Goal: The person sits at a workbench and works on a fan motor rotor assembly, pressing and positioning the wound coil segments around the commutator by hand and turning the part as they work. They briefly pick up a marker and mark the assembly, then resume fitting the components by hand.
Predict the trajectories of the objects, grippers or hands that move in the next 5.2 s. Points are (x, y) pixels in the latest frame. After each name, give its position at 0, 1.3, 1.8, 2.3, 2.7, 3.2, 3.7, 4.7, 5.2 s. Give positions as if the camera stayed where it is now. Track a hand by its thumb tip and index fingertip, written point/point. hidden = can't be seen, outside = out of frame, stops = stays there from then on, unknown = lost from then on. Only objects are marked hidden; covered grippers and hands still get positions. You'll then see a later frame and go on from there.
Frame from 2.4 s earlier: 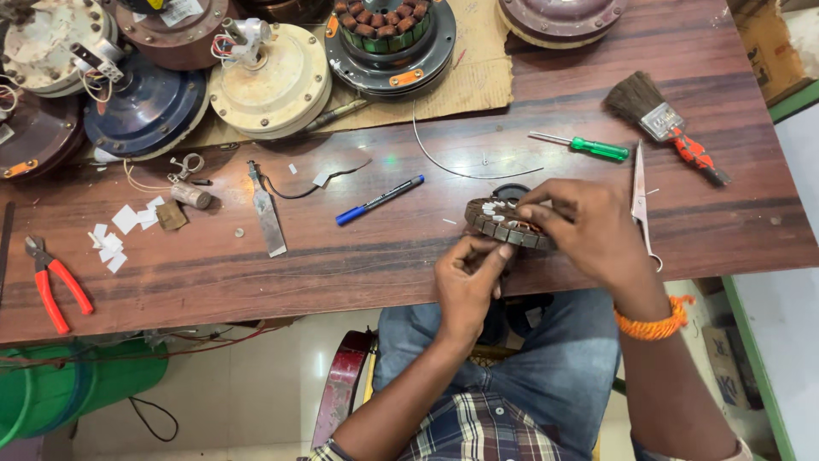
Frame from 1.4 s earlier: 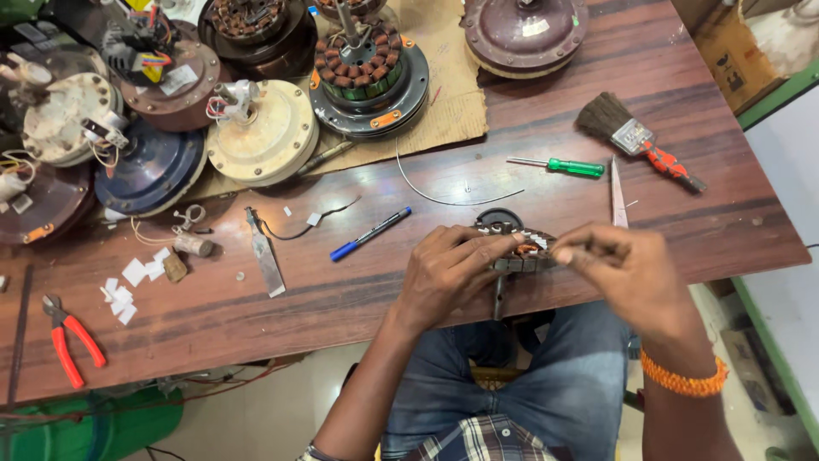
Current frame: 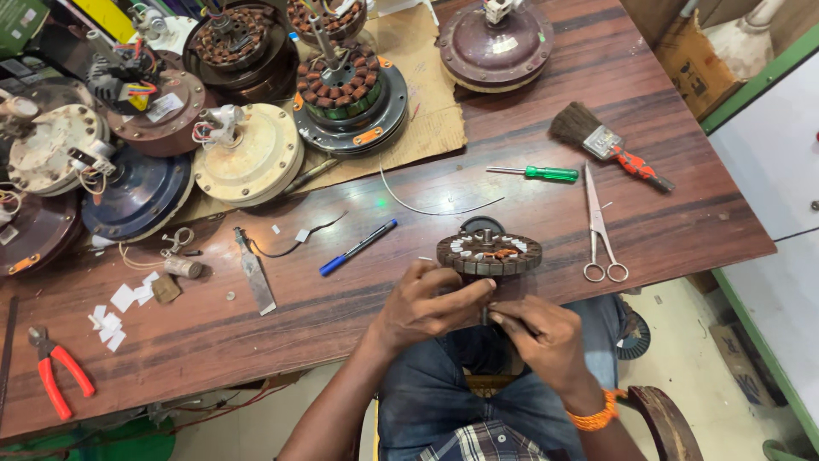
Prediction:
left hand: (479, 310)/(487, 291) (493, 289)/(489, 277) (487, 279)/(493, 247) (490, 276)/(495, 242) (494, 302)/(513, 287) (488, 290)/(486, 281) (496, 268)/(492, 275) (487, 296)/(510, 271) (488, 305)/(484, 295)
right hand: (497, 316)/(498, 305) (531, 229)/(533, 229) (526, 278)/(526, 275) (517, 286)/(526, 278) (506, 302)/(506, 296) (499, 268)/(511, 257) (528, 218)/(533, 215) (500, 297)/(501, 290) (525, 314)/(528, 302)

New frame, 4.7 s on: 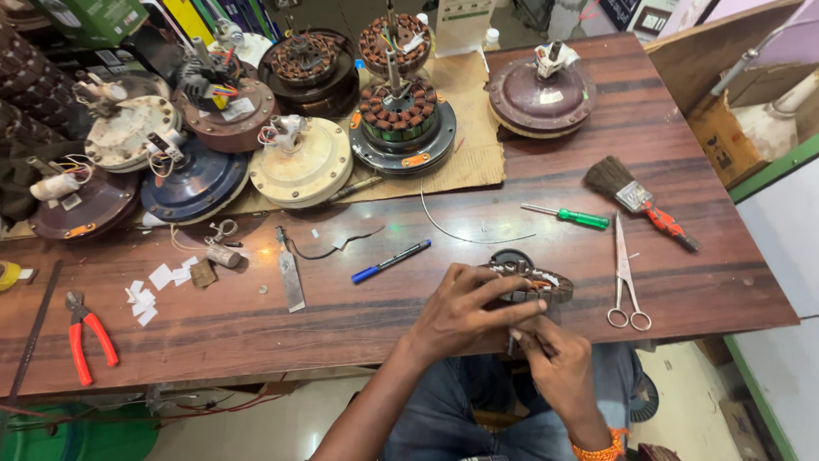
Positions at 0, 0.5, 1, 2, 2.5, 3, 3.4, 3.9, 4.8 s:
left hand: (509, 328)/(537, 306) (510, 337)/(507, 327) (515, 314)/(515, 317) (521, 311)/(531, 279) (519, 339)/(534, 322) (516, 319)/(512, 319) (516, 308)/(513, 315) (521, 313)/(536, 277) (510, 295)/(526, 265)
right hand: (519, 333)/(520, 325) (547, 350)/(550, 339) (528, 272)/(531, 268) (577, 319)/(574, 313) (527, 350)/(529, 338) (529, 293)/(538, 283) (552, 265)/(553, 264) (583, 315)/(580, 308) (549, 316)/(552, 310)

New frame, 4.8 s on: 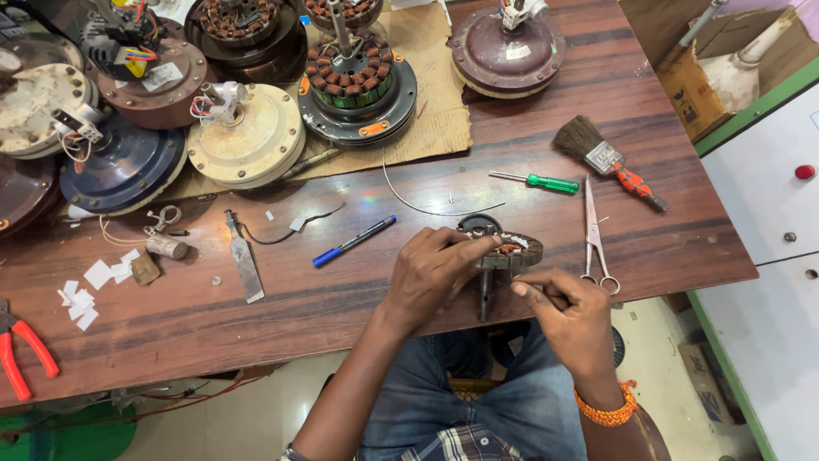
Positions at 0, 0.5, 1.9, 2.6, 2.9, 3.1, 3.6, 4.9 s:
left hand: (479, 268)/(494, 237) (477, 271)/(492, 242) (488, 264)/(486, 269) (485, 276)/(498, 227) (481, 272)/(501, 243) (485, 269)/(505, 242) (495, 310)/(506, 284) (481, 274)/(483, 277)
right hand: (519, 286)/(522, 280) (495, 299)/(494, 290) (528, 220)/(532, 212) (544, 288)/(540, 278) (525, 298)/(530, 292) (536, 291)/(538, 284) (502, 308)/(504, 298) (491, 224)/(492, 218)

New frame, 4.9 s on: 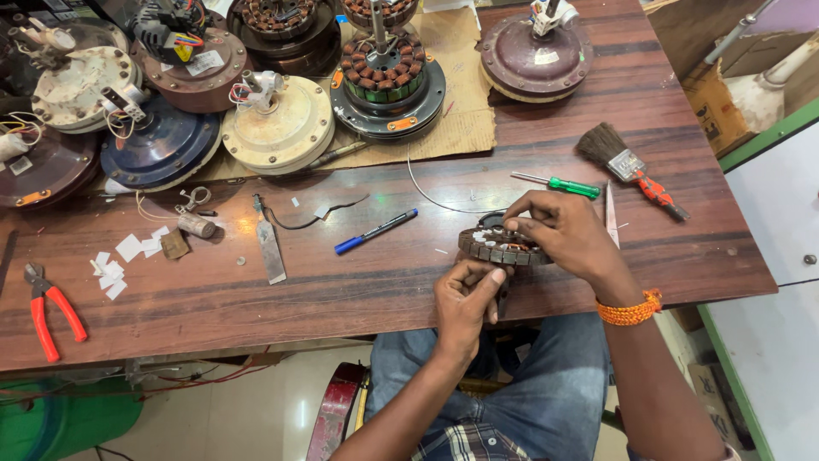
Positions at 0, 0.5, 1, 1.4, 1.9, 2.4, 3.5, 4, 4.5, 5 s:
left hand: (498, 273)/(499, 277) (510, 285)/(500, 274) (505, 272)/(516, 238) (504, 271)/(521, 237) (492, 294)/(501, 284) (505, 285)/(498, 281) (515, 279)/(507, 266) (507, 273)/(519, 236) (515, 303)/(533, 273) (509, 292)/(504, 287)
right hand: (510, 225)/(511, 219) (574, 232)/(576, 233) (545, 298)/(545, 291) (508, 297)/(509, 292) (532, 308)/(533, 294) (523, 261)/(527, 252) (550, 227)/(551, 221) (547, 281)/(546, 273) (528, 295)/(525, 285) (547, 301)/(548, 292)

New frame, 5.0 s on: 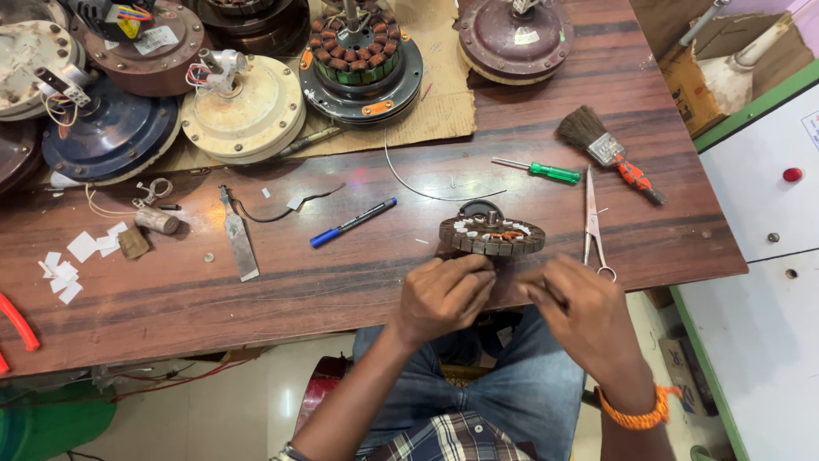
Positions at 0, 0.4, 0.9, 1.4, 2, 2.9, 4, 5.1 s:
left hand: (490, 280)/(484, 276) (480, 270)/(476, 271) (490, 273)/(485, 267) (494, 262)/(500, 234) (479, 293)/(484, 278) (483, 263)/(475, 264) (493, 265)/(512, 230) (488, 267)/(481, 268)
right hand: (527, 289)/(529, 280) (490, 236)/(495, 226) (545, 234)/(545, 239) (522, 289)/(524, 281) (503, 309)/(504, 297) (507, 219)/(510, 217) (505, 282)/(512, 276) (498, 235)/(498, 227)

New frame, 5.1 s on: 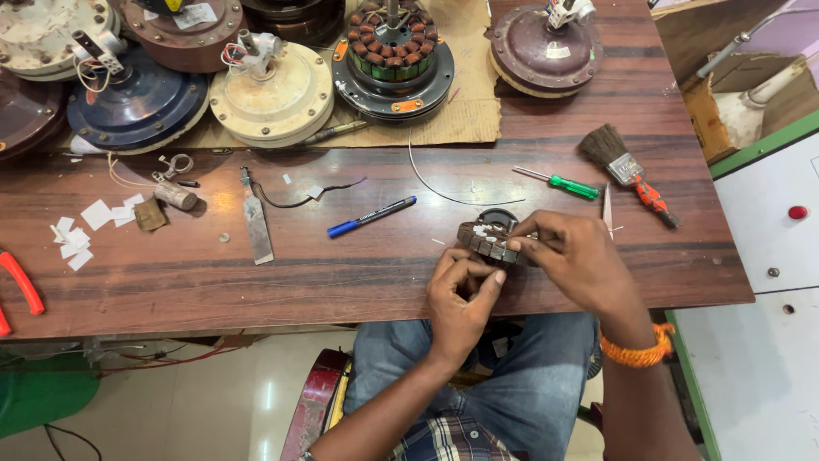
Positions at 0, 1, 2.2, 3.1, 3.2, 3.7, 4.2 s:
slotted fan motor stator with shaft: (496, 243) (515, 252) (494, 243) (513, 253) stops
left hand: (500, 273)/(494, 273) (500, 273)/(516, 239) (492, 274)/(487, 272) (494, 270)/(527, 239) (495, 269)/(522, 232) stops
right hand: (513, 242)/(514, 235) (542, 280)/(541, 273) (512, 241)/(520, 233) (552, 271)/(549, 261) (547, 281)/(547, 265) (548, 279)/(547, 267) (518, 288)/(513, 280)

